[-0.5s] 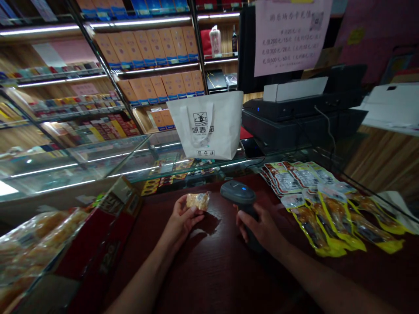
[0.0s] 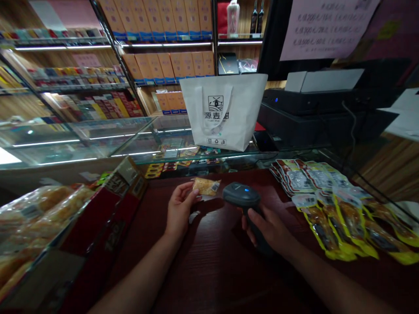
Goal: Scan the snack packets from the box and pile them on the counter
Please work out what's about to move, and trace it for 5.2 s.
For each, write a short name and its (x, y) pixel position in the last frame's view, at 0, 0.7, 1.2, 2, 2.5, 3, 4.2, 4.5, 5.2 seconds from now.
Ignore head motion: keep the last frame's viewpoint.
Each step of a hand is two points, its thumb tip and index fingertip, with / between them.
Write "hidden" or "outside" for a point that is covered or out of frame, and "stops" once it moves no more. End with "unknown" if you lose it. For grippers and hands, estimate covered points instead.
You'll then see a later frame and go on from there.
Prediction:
dark handheld barcode scanner: (247, 208) (248, 211) (251, 216) (250, 217) (263, 193) (294, 188) (272, 191) (280, 190) (258, 210)
small clear-wrapped pastry: (206, 187) (205, 189) outside hidden hidden hidden hidden hidden hidden
yellow-edged meat snack packet: (319, 227) (319, 227) (319, 227) (319, 227) (319, 227) (319, 227) (251, 259) (249, 240) (206, 199)
left hand: (200, 190)/(194, 185) (199, 191)/(194, 186) outside outside (241, 228)/(242, 237) (281, 194)/(280, 194) (241, 227)/(237, 226) (246, 260)/(239, 247) (210, 209)/(205, 210)
right hand: (247, 210)/(245, 221) (247, 215)/(247, 227) (246, 220)/(244, 225) (245, 216)/(242, 223) (262, 196)/(251, 198) (289, 195)/(274, 205) (258, 205)/(259, 193) (264, 200)/(265, 189) (254, 216)/(251, 229)

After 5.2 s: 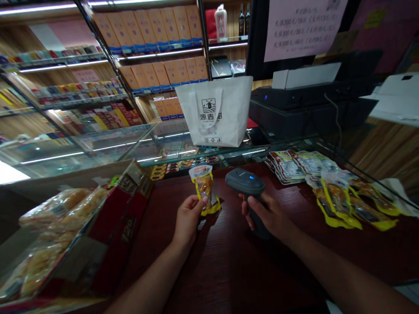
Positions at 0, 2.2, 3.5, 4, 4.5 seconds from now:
dark handheld barcode scanner: (250, 194) (281, 185) (280, 185) (245, 177) (248, 183)
yellow-edged meat snack packet: (206, 189) (160, 191) stops
yellow-edged meat snack packet: (338, 200) (338, 200) hidden (210, 172) (213, 174)
left hand: (210, 198)/(206, 200) (309, 198)/(307, 198) unknown
right hand: (246, 197)/(246, 211) (283, 196)/(277, 213) (289, 196)/(269, 208) (243, 180)/(239, 184) (244, 186)/(244, 197)

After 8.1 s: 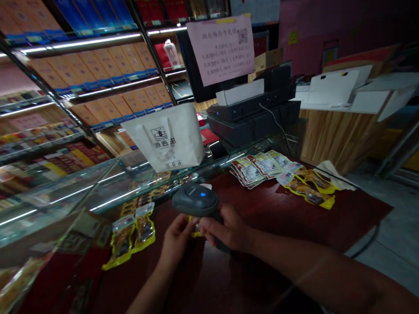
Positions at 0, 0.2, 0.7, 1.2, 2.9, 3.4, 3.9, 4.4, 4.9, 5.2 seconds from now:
dark handheld barcode scanner: (202, 210) (209, 201) (203, 213) (204, 211) (273, 228) (305, 238) (238, 211) (207, 200) (213, 202) (207, 213)
yellow-edged meat snack packet: (193, 215) (177, 217) (170, 214) (170, 214) (162, 219) stops
yellow-edged meat snack packet: (306, 191) (306, 191) (306, 191) (306, 191) (306, 191) (283, 191) (201, 252) (179, 256) (164, 232) (164, 227)
right hand: (198, 221)/(204, 231) (202, 210)/(205, 222) (197, 218)/(205, 230) (200, 216)/(204, 226) (282, 242)/(263, 259) (313, 250)/(284, 251) (224, 219)/(231, 215) (193, 218)/(206, 209) (203, 212)/(208, 207) (200, 219)/(202, 220)

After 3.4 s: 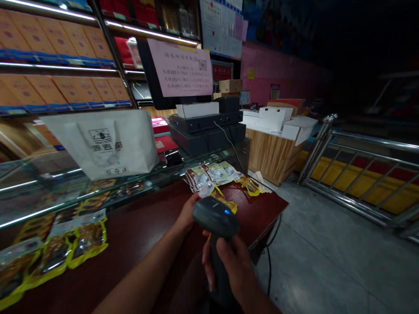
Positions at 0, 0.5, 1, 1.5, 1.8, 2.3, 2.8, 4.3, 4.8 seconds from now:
dark handheld barcode scanner: (217, 232) (175, 218) (148, 211) (154, 213) (145, 225) (146, 224) (147, 224) (151, 205) (184, 248)
yellow-edged meat snack packet: (221, 199) (132, 262) (114, 266) (101, 245) (103, 241) (104, 240) (95, 239) (4, 282) (4, 282)
left hand: (210, 200)/(206, 197) (122, 242)/(117, 247) (108, 256)/(120, 253) (115, 252)/(117, 247) (114, 249)/(114, 246) (115, 248)/(114, 248) (101, 247)/(103, 243) unknown
right hand: (217, 239)/(203, 246) (158, 227)/(169, 223) (128, 232)/(146, 222) (139, 224)/(148, 219) (135, 232)/(140, 234) (137, 229)/(141, 233) (137, 229)/(143, 233) (142, 209)/(142, 222) (183, 267)/(177, 290)

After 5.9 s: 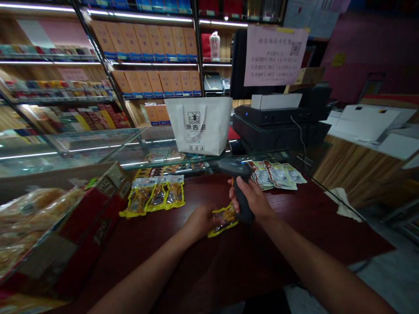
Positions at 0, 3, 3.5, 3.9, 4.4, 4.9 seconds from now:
yellow-edged meat snack packet: (223, 220) (161, 191) stops
white and green snack packet: (257, 175) (257, 175) (256, 171) (239, 177) (215, 186) (206, 178)
right hand: (237, 176)/(231, 183) (244, 185)/(238, 198) (244, 182)/(239, 194) (244, 182)/(239, 195) (242, 180)/(237, 185) (239, 182)/(235, 188)

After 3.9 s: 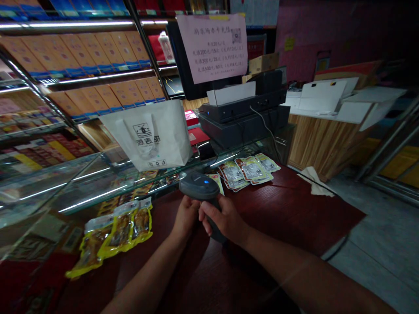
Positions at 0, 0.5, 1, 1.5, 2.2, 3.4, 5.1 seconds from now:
dark handheld barcode scanner: (204, 196) (209, 195) (206, 198) (199, 213) (199, 213) (203, 210) (212, 189)
white and green snack packet: (210, 186) (177, 207) (162, 203) (148, 203) (144, 204) hidden outside
right hand: (200, 203)/(201, 217) (203, 198)/(202, 202) (200, 200)/(202, 206) (192, 219)/(201, 226) (193, 219)/(202, 226) (194, 216)/(199, 221) (207, 197)/(206, 203)

